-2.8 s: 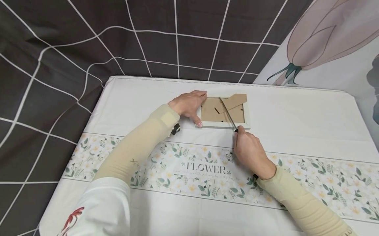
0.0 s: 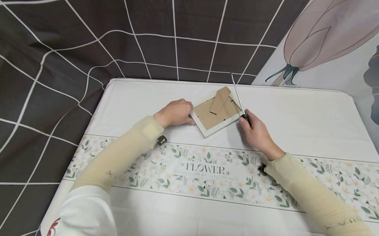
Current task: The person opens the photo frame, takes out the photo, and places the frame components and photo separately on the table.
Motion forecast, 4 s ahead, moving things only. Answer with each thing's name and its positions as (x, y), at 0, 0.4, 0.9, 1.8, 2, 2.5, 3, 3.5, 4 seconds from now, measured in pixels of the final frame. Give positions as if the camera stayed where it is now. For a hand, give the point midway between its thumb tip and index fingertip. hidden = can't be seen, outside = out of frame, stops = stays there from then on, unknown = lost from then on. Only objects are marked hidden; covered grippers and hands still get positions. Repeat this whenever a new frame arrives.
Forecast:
screwdriver with black and yellow handle: (243, 111) (236, 108) (231, 105) (243, 111) (243, 119) (238, 127) (236, 128) stops
left hand: (194, 120) (197, 129) (209, 139) (202, 110) (202, 106) (206, 112) (206, 112) unknown
right hand: (247, 112) (239, 114) (235, 110) (246, 116) (247, 125) (244, 136) (240, 137) stops

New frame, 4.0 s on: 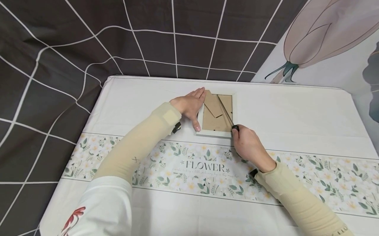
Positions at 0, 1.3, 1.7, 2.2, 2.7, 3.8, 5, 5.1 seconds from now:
screwdriver with black and yellow handle: (233, 125) (234, 123) (234, 124) (239, 124) (239, 126) (227, 135) (228, 129) (229, 127)
right hand: (237, 133) (238, 131) (238, 132) (243, 133) (240, 131) (233, 141) (233, 136) (234, 135)

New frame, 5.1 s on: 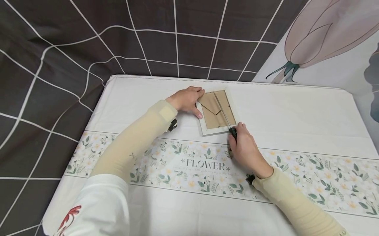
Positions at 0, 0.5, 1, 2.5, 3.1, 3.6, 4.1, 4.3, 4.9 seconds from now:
screwdriver with black and yellow handle: (230, 127) (230, 125) (232, 123) (234, 112) (235, 110) (234, 107) (235, 106) (234, 105) (233, 100)
left hand: (206, 103) (205, 104) (205, 105) (204, 118) (205, 121) (208, 124) stops
right hand: (234, 134) (235, 132) (238, 128) (242, 117) (242, 114) (241, 110) (241, 109) (241, 108) (240, 104)

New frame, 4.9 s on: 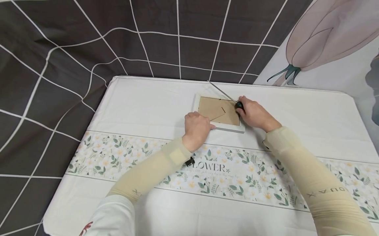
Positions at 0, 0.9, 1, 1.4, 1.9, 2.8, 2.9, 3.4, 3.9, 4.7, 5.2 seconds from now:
screwdriver with black and yellow handle: (235, 102) (238, 106) (241, 107) (245, 116) (241, 126) (238, 127) (239, 127) (238, 127) stops
left hand: (210, 127) (206, 119) (208, 113) (209, 108) unknown
right hand: (241, 106) (243, 108) (246, 110) (249, 119) (246, 132) (244, 135) (244, 135) (242, 134) (242, 134) stops

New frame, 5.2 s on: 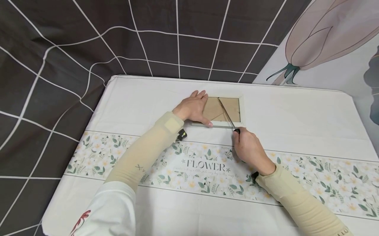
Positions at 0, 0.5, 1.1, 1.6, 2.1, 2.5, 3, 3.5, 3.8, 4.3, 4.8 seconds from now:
screwdriver with black and yellow handle: (235, 127) (234, 127) (234, 127) (234, 127) (233, 113) (235, 117) (236, 126) (235, 127) (235, 127) (234, 127) (243, 129)
right hand: (239, 133) (239, 131) (239, 130) (238, 130) (236, 118) (239, 123) (240, 131) (239, 133) (239, 132) (239, 131) (248, 132)

